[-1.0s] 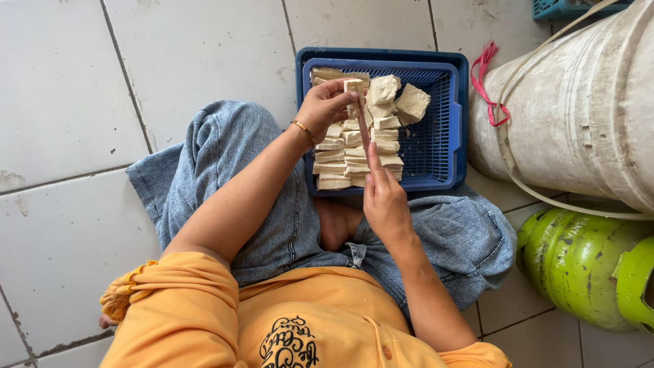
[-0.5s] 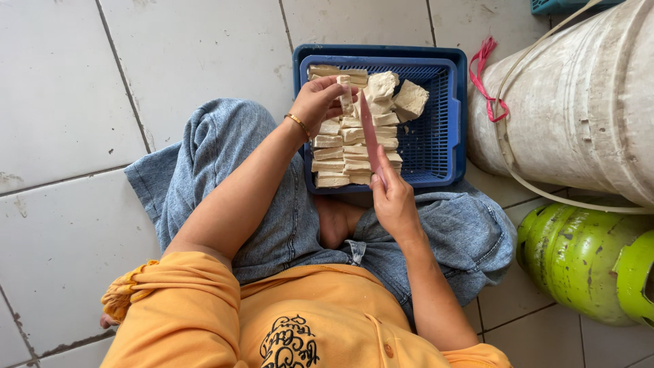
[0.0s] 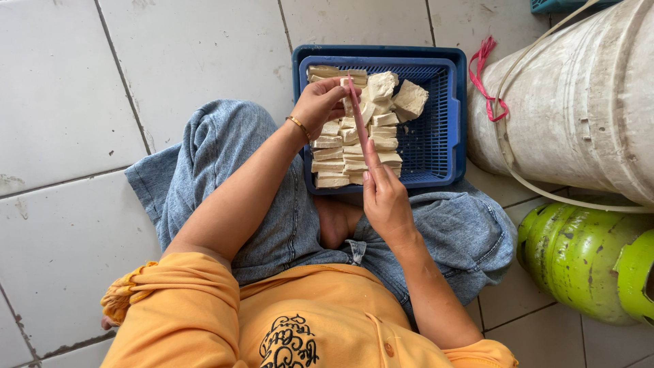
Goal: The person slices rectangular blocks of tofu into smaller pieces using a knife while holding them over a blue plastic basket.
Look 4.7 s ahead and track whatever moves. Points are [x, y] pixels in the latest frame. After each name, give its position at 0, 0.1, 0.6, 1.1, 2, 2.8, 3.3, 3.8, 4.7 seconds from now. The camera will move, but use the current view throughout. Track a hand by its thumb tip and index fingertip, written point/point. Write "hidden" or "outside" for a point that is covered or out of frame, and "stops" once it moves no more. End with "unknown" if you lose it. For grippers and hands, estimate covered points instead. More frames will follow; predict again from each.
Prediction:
pink kitchen knife: [360, 123] [359, 125] [349, 128] [364, 119] [361, 121] [485, 135] [340, 195] [351, 195] [521, 111]
small rectangular tofu piece: [346, 96] [347, 95] [347, 94] [346, 94] [350, 92] [325, 90] hidden hidden hidden
left hand: [346, 86]/[353, 84] [348, 86]/[355, 86] [327, 63]/[340, 91] [349, 86]/[355, 74] [350, 87]/[358, 69] [328, 84]/[338, 74] [324, 123]/[335, 101] [349, 115]/[351, 94] [350, 103]/[351, 90]
right hand: [365, 174]/[370, 138] [363, 172]/[368, 136] [352, 181]/[360, 149] [367, 173]/[376, 139] [362, 175]/[371, 140] [416, 192]/[459, 165] [347, 355]/[361, 328] outside/[358, 320] [459, 147]/[499, 130]

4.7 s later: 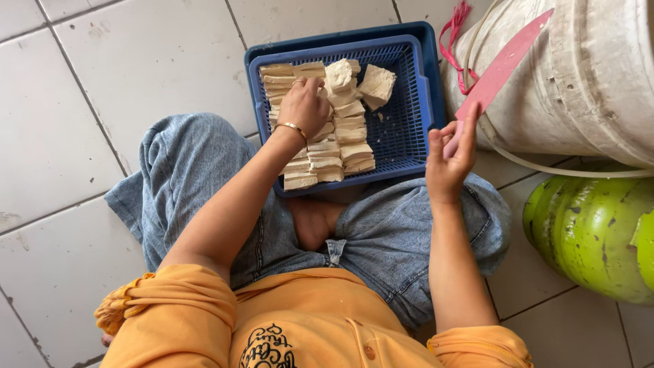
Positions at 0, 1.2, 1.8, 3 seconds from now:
pink kitchen knife: [496, 75] [447, 63] [444, 66] [442, 68]
left hand: [319, 96]/[319, 82] [314, 124]/[319, 100] [318, 122]/[318, 103] [316, 126]/[321, 111]
right hand: [430, 127]/[476, 102] [400, 127]/[435, 96] [400, 124]/[434, 94] [399, 121]/[433, 91]

